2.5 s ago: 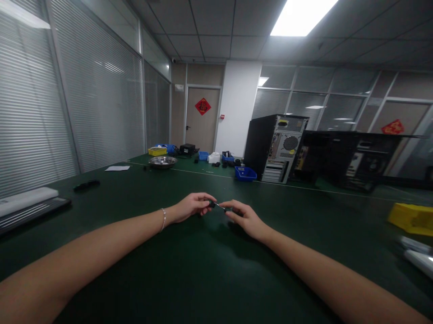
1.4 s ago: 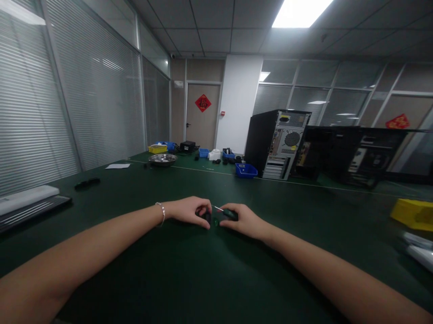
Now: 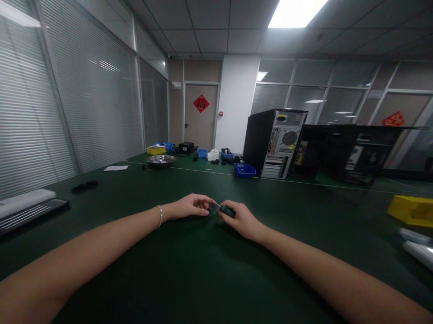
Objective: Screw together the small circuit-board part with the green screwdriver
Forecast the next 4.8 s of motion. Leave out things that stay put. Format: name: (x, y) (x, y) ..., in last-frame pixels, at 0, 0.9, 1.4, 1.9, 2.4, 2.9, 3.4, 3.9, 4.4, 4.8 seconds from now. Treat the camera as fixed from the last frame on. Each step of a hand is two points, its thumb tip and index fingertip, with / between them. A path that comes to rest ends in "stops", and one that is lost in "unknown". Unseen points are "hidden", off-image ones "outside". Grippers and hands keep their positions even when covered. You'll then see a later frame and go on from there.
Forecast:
small black plastic housing: (210, 208) (213, 211) (212, 212) (215, 208) (171, 173) (146, 173) (153, 173) (207, 200) (210, 203) (211, 200)
left hand: (208, 214)/(217, 205) (216, 219)/(219, 213) (217, 220)/(220, 210) (216, 212)/(222, 204) (171, 172)/(174, 169) (145, 173)/(148, 169) (154, 174)/(158, 170) (208, 196)/(213, 195) (211, 201)/(217, 201) (212, 204)/(216, 199)
right hand: (221, 217)/(218, 215) (220, 218)/(217, 212) (220, 217)/(217, 210) (221, 212)/(218, 205) (220, 220)/(215, 213) (219, 224)/(214, 217) (219, 222)/(214, 215) (224, 211)/(219, 204) (223, 213)/(215, 206) (225, 210)/(219, 201)

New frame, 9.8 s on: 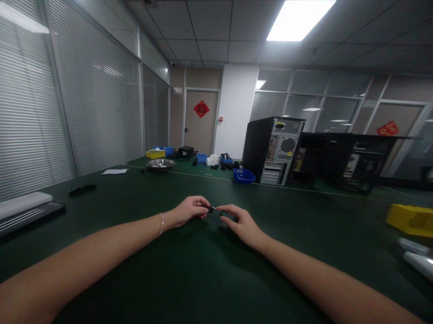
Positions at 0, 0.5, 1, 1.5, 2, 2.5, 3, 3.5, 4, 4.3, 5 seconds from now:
left hand: (210, 212)/(210, 207) (207, 206)/(210, 203) (207, 207)/(210, 205) (205, 208)/(210, 206) (206, 208)/(209, 206) (206, 208)/(210, 206) (206, 208)/(209, 206) (207, 208)/(210, 206) (207, 209)/(210, 208) (208, 206)/(209, 201) (204, 202)/(206, 200)

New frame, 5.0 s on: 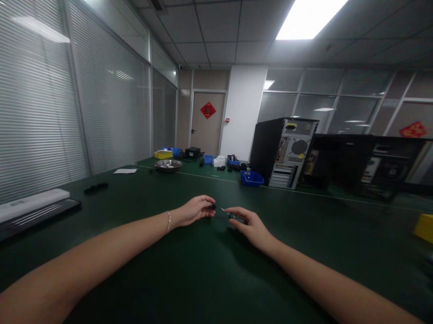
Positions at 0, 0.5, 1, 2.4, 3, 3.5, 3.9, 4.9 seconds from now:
small black plastic housing: (213, 207) (215, 201) (217, 210) (215, 210) (168, 182) (216, 206) (217, 204) (217, 210)
left hand: (211, 204)/(214, 201) (215, 206)/(218, 203) (217, 213)/(221, 210) (215, 205)/(221, 206) (170, 181)/(171, 180) (215, 202)/(219, 204) (217, 207)/(220, 203) (214, 211)/(219, 209)

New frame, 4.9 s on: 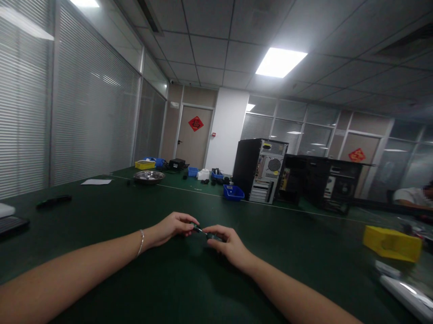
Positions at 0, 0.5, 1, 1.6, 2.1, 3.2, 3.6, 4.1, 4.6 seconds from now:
green-handled screwdriver: (212, 236) (213, 235) (212, 233) (212, 234) (213, 236) (213, 232) (215, 233) (207, 247) (213, 234)
small black plastic housing: (196, 228) (196, 226) (191, 225) (197, 227) (197, 228) (190, 230) (190, 245) (187, 241) (198, 231)
tiny green circuit board: (197, 227) hidden hidden hidden hidden (194, 240) (199, 252) (197, 252) (205, 235)
left hand: (193, 230)/(199, 226) (195, 228)/(195, 219) (194, 224)/(197, 218) (197, 230)/(203, 223) (197, 230)/(202, 224) (195, 235)/(198, 234) (197, 242)/(200, 237) (188, 257)/(197, 240) (196, 246)/(204, 227)
right hand: (208, 243)/(203, 234) (208, 240)/(203, 231) (209, 239)/(205, 229) (209, 239)/(204, 230) (209, 240)/(204, 229) (211, 238)/(206, 229) (211, 239)/(206, 228) (202, 259)/(198, 251) (207, 241)/(205, 234)

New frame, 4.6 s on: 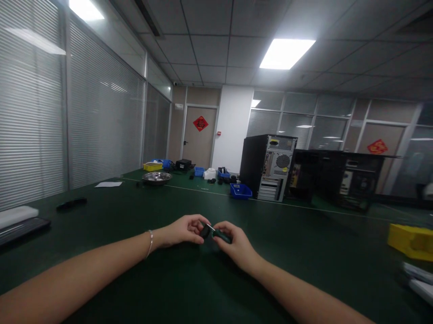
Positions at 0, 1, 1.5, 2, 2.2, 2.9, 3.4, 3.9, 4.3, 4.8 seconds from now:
small black plastic housing: (205, 231) (205, 231) (207, 233) (207, 234) (207, 235) (209, 236) (207, 237) (197, 214) (163, 192) (139, 189)
left hand: (203, 246)/(211, 227) (204, 244)/(211, 226) (205, 246)/(213, 227) (205, 248)/(213, 228) (206, 249)/(213, 229) (210, 254)/(212, 233) (213, 239)/(212, 231) (200, 216)/(203, 212) (164, 195)/(167, 195) (138, 187)/(141, 188)

